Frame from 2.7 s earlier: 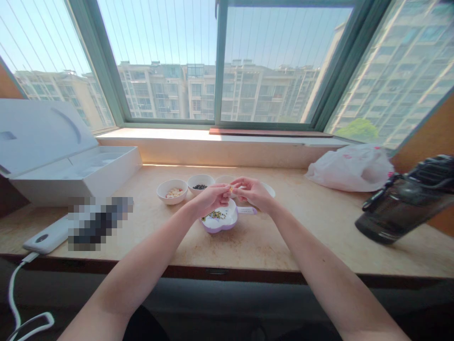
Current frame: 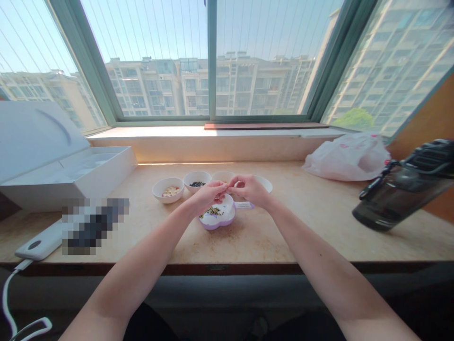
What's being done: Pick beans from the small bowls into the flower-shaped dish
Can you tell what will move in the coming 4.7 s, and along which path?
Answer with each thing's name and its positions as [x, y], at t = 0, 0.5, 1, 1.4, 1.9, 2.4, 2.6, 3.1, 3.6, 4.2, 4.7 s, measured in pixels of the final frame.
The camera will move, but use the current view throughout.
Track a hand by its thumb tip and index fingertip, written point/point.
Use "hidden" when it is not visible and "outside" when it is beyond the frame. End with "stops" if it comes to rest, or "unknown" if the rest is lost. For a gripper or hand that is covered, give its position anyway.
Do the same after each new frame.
small green bean: [228, 186] [233, 178] [237, 181] [237, 182] [237, 182] [239, 179] [243, 174] hidden hidden hidden hidden
small green bean: hidden hidden hidden hidden hidden [222, 180] [222, 178] [222, 178] [222, 179] [227, 186] [234, 177]
left hand: [233, 186]/[226, 193] [225, 187]/[226, 190] [216, 215]/[220, 210] [218, 210]/[216, 213] [221, 204]/[216, 208] [224, 181]/[220, 185] [221, 180]/[218, 183] [221, 179]/[218, 183] [225, 179]/[221, 185] [232, 187]/[225, 193] [230, 200]/[231, 199]
right hand: [224, 190]/[230, 191] [231, 176]/[234, 182] [238, 170]/[239, 179] [238, 171]/[239, 179] [238, 172]/[238, 179] [240, 169]/[241, 176] [243, 167]/[245, 172] [247, 178]/[246, 178] [234, 177]/[234, 178] [226, 190]/[227, 189] [232, 177]/[232, 181]

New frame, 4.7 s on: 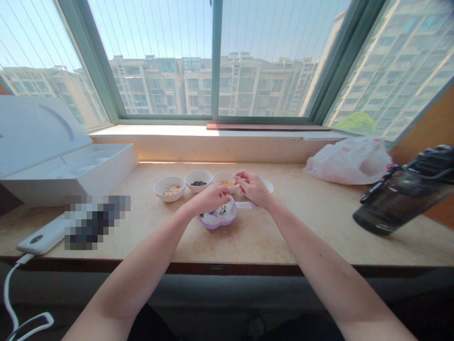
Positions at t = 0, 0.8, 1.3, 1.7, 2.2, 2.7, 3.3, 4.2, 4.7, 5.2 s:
small green bean: [236, 177] [254, 176] hidden hidden hidden hidden hidden hidden hidden hidden
small green bean: hidden hidden hidden [227, 183] [225, 180] [227, 186] [230, 182] [232, 182] [232, 182] [237, 180]
left hand: [231, 200]/[232, 200] [223, 210]/[222, 212] [225, 202]/[222, 206] [231, 184]/[225, 196] [230, 179]/[224, 188] [233, 183]/[227, 192] [223, 181]/[226, 182] [212, 213]/[215, 210] [213, 209]/[217, 209] [226, 193]/[221, 186]
right hand: [234, 178]/[234, 181] [254, 180]/[253, 181] [256, 178]/[254, 181] [257, 177]/[253, 176] [232, 182]/[230, 181] [224, 190]/[230, 190] [228, 183]/[230, 187] [230, 181]/[232, 190] [231, 180]/[232, 190] [237, 174]/[236, 184]

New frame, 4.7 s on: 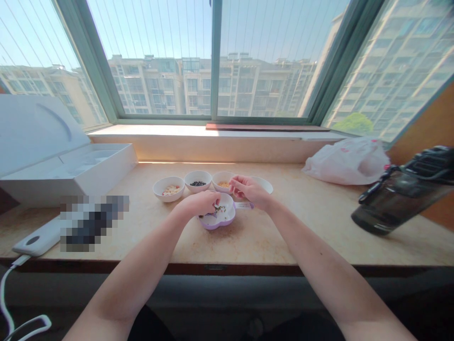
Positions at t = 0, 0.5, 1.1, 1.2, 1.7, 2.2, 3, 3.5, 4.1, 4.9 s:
small green bean: [232, 182] [236, 180] [250, 169] hidden hidden hidden hidden hidden hidden hidden
small green bean: hidden hidden hidden hidden [222, 179] [226, 186] [248, 171] hidden hidden hidden
left hand: [213, 210]/[217, 209] [226, 194]/[221, 187] [221, 181]/[215, 175] [221, 181]/[216, 175] [224, 182]/[217, 177] [231, 189]/[223, 187] [224, 213]/[222, 213] [225, 214]/[221, 214] [233, 192]/[227, 199] [229, 181]/[226, 186]
right hand: [230, 181]/[232, 190] [237, 174]/[236, 184] [248, 168]/[248, 172] [250, 172]/[249, 175] [235, 178]/[235, 179] [225, 190]/[225, 190] [246, 171]/[245, 175] [255, 173]/[251, 175] [251, 169]/[249, 171] [229, 185]/[227, 179]

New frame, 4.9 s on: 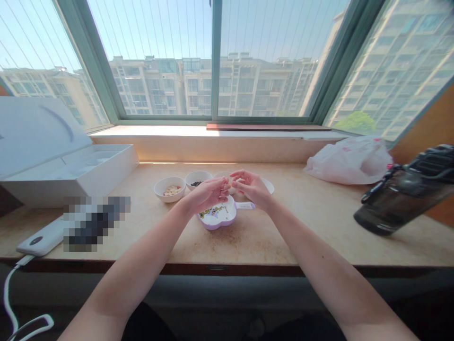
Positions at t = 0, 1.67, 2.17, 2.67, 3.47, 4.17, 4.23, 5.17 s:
small green bean: [230, 181] [253, 187] hidden hidden hidden hidden hidden hidden
left hand: [229, 181]/[227, 186] [229, 187]/[228, 183] [230, 187]/[228, 184] [230, 188]/[230, 184] [226, 178]/[225, 178] [228, 219]/[230, 209] [227, 219]/[229, 209] [226, 209]/[222, 213]
right hand: [230, 185]/[228, 179] [249, 190]/[255, 194] [251, 191]/[255, 194] unknown

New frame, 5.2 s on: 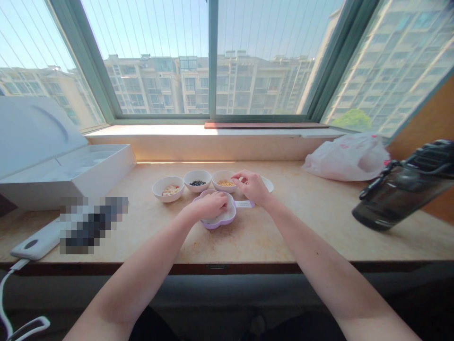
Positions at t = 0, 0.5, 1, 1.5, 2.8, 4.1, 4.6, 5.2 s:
small green bean: hidden hidden [227, 186] [224, 180] [254, 178] hidden hidden hidden
left hand: [225, 208]/[222, 212] [223, 201]/[220, 206] [228, 188]/[224, 192] [226, 178]/[221, 182] [218, 210]/[217, 214] [216, 201]/[222, 201] [229, 182]/[229, 179] [227, 179]/[225, 177]
right hand: [233, 180]/[231, 181] [233, 180]/[231, 182] [233, 180]/[231, 181] [229, 183]/[227, 182] [253, 181]/[252, 182] [248, 178]/[247, 179] [244, 177]/[243, 178] [231, 182]/[229, 181]

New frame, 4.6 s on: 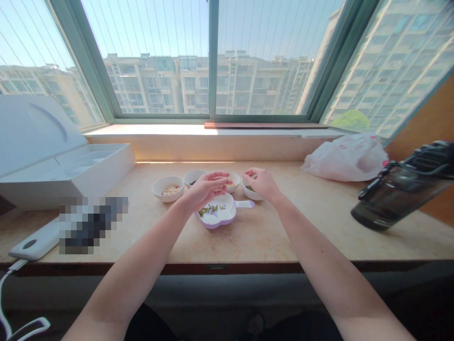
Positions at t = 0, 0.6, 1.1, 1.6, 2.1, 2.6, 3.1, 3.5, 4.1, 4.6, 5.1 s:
small green bean: [230, 180] [228, 178] [230, 182] [231, 183] [242, 171] [250, 171] hidden hidden hidden hidden hidden
small green bean: hidden hidden hidden hidden hidden hidden hidden [226, 182] [223, 179] [229, 186] [241, 174]
left hand: [229, 182]/[230, 178] [227, 179]/[225, 177] [232, 183]/[227, 181] [232, 184]/[225, 183] [224, 187]/[225, 189] [217, 211]/[217, 209] [224, 207]/[216, 208] [230, 183]/[226, 188] [229, 179]/[222, 184] [234, 187]/[227, 193] [217, 194]/[220, 196]
right hand: [244, 177]/[243, 178] [231, 181]/[229, 181] [257, 162]/[257, 159] [227, 187]/[225, 185] [240, 172]/[239, 176] [252, 177]/[248, 174] [246, 177]/[243, 176] [244, 176]/[243, 176] [235, 178]/[234, 179] [226, 190]/[227, 190] [239, 176]/[239, 179]

